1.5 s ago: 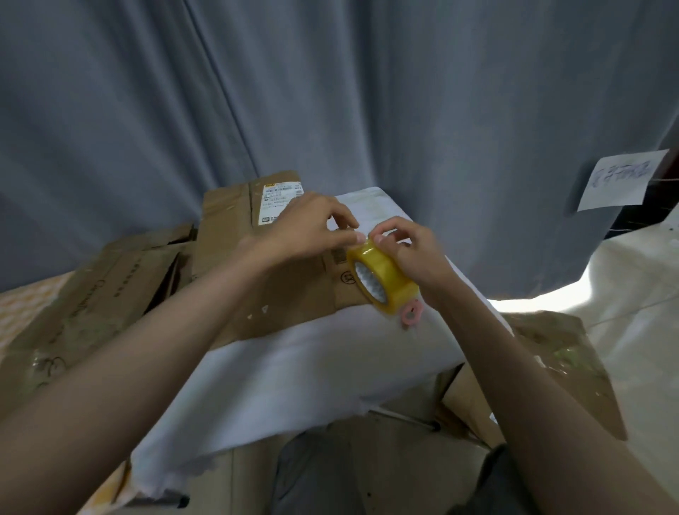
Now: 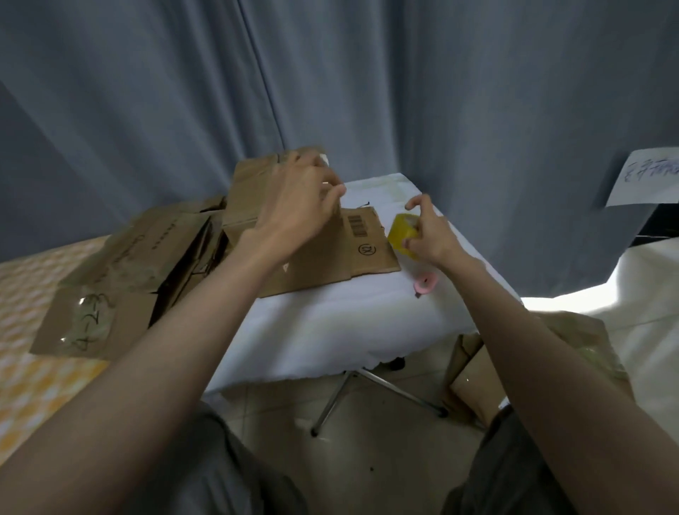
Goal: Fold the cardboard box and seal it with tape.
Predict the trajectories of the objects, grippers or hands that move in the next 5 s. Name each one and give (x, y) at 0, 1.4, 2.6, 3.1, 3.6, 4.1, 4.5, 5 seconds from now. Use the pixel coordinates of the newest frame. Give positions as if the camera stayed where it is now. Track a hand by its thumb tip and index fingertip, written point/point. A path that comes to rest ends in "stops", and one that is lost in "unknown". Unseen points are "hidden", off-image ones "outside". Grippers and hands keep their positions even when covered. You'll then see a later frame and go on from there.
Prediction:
cardboard box with white shipping label: (297, 236) (297, 236) (290, 225) stops
yellow tape roll: (406, 236) (426, 242) stops
left hand: (343, 179)/(340, 178) (234, 223)/(227, 215) (280, 217)/(240, 223) (227, 234)/(231, 217) (240, 229)/(231, 214) (268, 222)/(257, 188) (287, 221)/(286, 206) (285, 220)/(282, 190)
right hand: (410, 244)/(410, 212) (332, 213)/(327, 201) (298, 214)/(325, 207) (340, 218)/(325, 201) (329, 213)/(328, 200) (306, 214)/(302, 192) (303, 215)/(298, 206) (317, 215)/(307, 199)

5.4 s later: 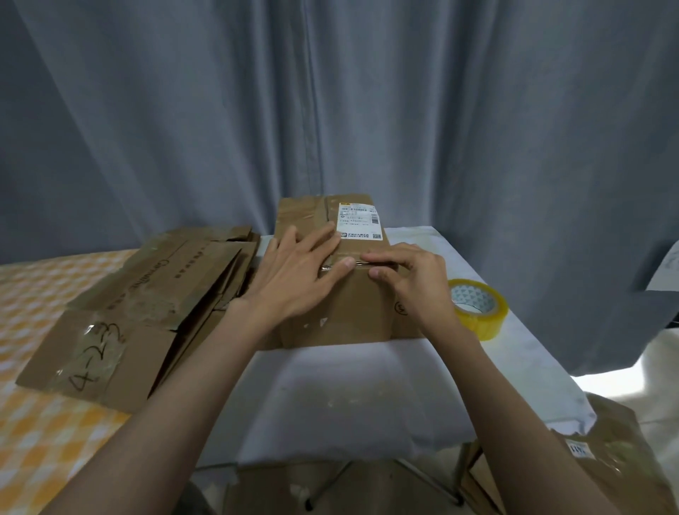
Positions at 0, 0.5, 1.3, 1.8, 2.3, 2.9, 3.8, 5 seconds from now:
cardboard box with white shipping label: (334, 270) (335, 270) (328, 263) (321, 252) (314, 105) (333, 258) (320, 264) (364, 246)
strip of clear tape: (350, 264) (351, 263) (337, 263) (331, 262) hidden hidden hidden hidden
left hand: (349, 258)/(338, 225) (349, 263)/(335, 228) (333, 206)/(332, 213) (331, 171)/(312, 173) outside/(224, 70) (263, 305)/(249, 303) (249, 220)/(214, 226) (347, 240)/(339, 205)
right hand: (369, 269)/(363, 250) (376, 279)/(381, 242) (384, 257)/(395, 246) (385, 230)/(393, 257) (403, 123)/(405, 139) (407, 304)/(412, 281) (427, 220)/(418, 219) (400, 253)/(405, 203)

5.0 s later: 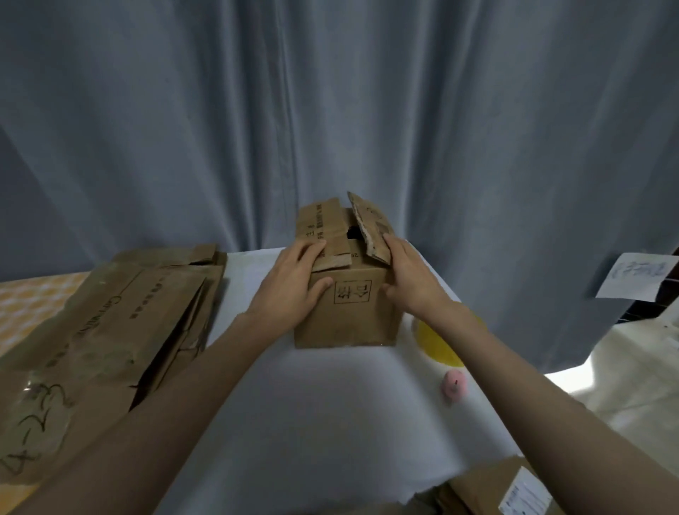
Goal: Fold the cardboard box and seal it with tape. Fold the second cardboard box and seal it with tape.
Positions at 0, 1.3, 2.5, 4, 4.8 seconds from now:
cardboard box with white shipping label: (348, 278) (386, 235) (392, 234) stops
cardboard box marked 4-2-3: (90, 356) (90, 356) (5, 397) (323, 388) (305, 390)
left hand: (331, 273)/(322, 235) (309, 244)/(287, 231) (116, 347)/(108, 361) (277, 314)/(275, 309) (242, 311)/(240, 326)
right hand: (384, 283)/(388, 231) (374, 220)/(376, 203) (171, 332)/(191, 301) (372, 311)/(358, 304) (350, 321)/(341, 318)

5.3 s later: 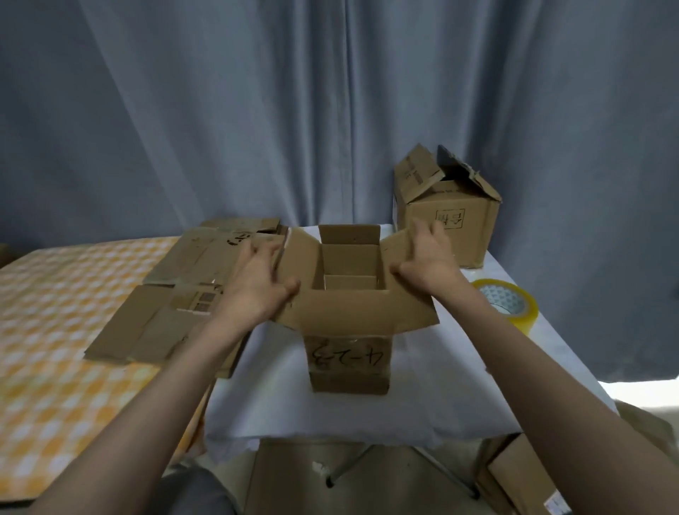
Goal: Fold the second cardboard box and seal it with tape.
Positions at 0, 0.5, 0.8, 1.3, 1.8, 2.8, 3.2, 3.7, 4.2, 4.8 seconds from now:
yellow tape roll: (503, 307) (503, 307) (503, 307) (503, 307) (503, 307) (503, 307) (503, 307) (503, 307) (503, 307) (485, 273)
cardboard box marked 4-2-3: (350, 310) (346, 316) (349, 313) (346, 315) (346, 313) (365, 316) (370, 324) (374, 341) (362, 348) (358, 347)
left hand: (298, 276)/(281, 236) (335, 307)/(311, 226) (338, 305)/(339, 244) (341, 291)/(332, 224) (343, 277)/(330, 246) (353, 285)/(335, 269) (365, 296)/(337, 269) (376, 332)/(356, 327) (373, 324)/(359, 288) (369, 315)/(356, 277)
right hand: (396, 265)/(410, 223) (376, 248)/(365, 256) (393, 223)/(378, 220) (357, 264)/(348, 233) (363, 267)/(377, 247) (374, 281)/(369, 267) (380, 284)/(373, 268) (379, 302)/(358, 279) (456, 275)/(443, 274) (501, 307)/(493, 283)

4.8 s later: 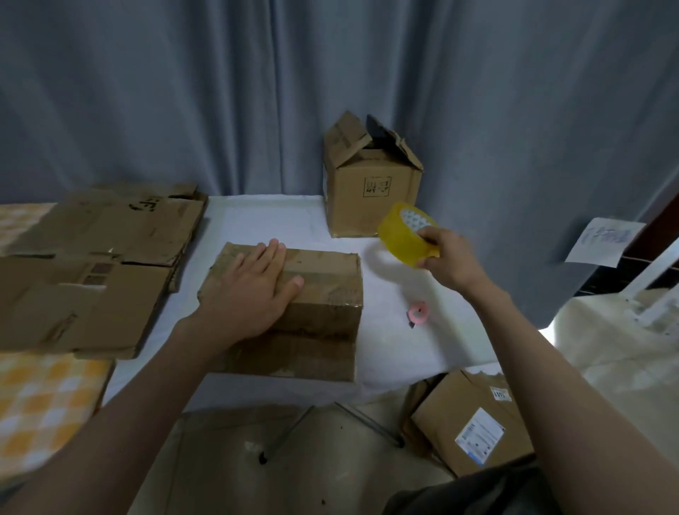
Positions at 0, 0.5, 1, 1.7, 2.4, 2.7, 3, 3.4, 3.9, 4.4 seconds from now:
yellow tape roll: (410, 234) (380, 217) (368, 224) (392, 228) (367, 233) (368, 231) (366, 234) (364, 238) (368, 234) (370, 225)
left hand: (298, 275)/(284, 239) (311, 225)/(306, 194) (335, 207)/(333, 202) (288, 190)/(297, 189) (320, 223)/(322, 205) (325, 226)/(321, 206) (317, 232)/(313, 217) (318, 235)/(316, 219) (326, 223)/(321, 225) (293, 172)/(296, 181)
right hand: (423, 264)/(416, 243) (396, 252)/(388, 221) (381, 254)/(371, 220) (396, 218)/(392, 223) (394, 247)/(384, 233) (394, 246)/(384, 229) (392, 250)/(383, 231) (390, 255)/(380, 234) (385, 245)/(379, 224) (359, 197)/(368, 193)

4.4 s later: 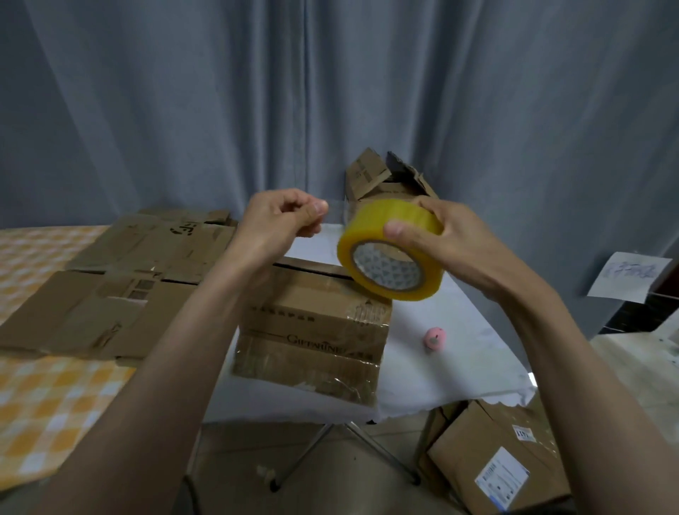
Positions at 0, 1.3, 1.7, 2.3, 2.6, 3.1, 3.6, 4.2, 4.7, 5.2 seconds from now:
yellow tape roll: (390, 251) (339, 276) (340, 277) (346, 272) (346, 274) (348, 272) (429, 304) (421, 306) (394, 304) (397, 303)
cardboard box marked 4-2-3: (315, 327) (317, 337) (319, 337) (317, 339) (322, 339) (323, 338) (322, 337) (304, 328) (289, 315) (289, 315)
left hand: (322, 204)/(324, 211) (259, 285)/(256, 292) (261, 281)/(254, 280) (278, 304)/(272, 274) (290, 315)/(287, 284) (315, 319)/(304, 281) (311, 320)/(306, 286) (287, 310)/(280, 279) (291, 289)/(272, 257) (366, 312)/(346, 266)
right hand: (381, 227)/(388, 224) (346, 283)/(340, 246) (345, 282)/(338, 243) (355, 272)/(358, 243) (345, 272)/(330, 224) (358, 282)/(366, 250) (446, 289)/(411, 259) (437, 292)/(401, 264) (404, 294)/(375, 270) (407, 308)/(403, 268)

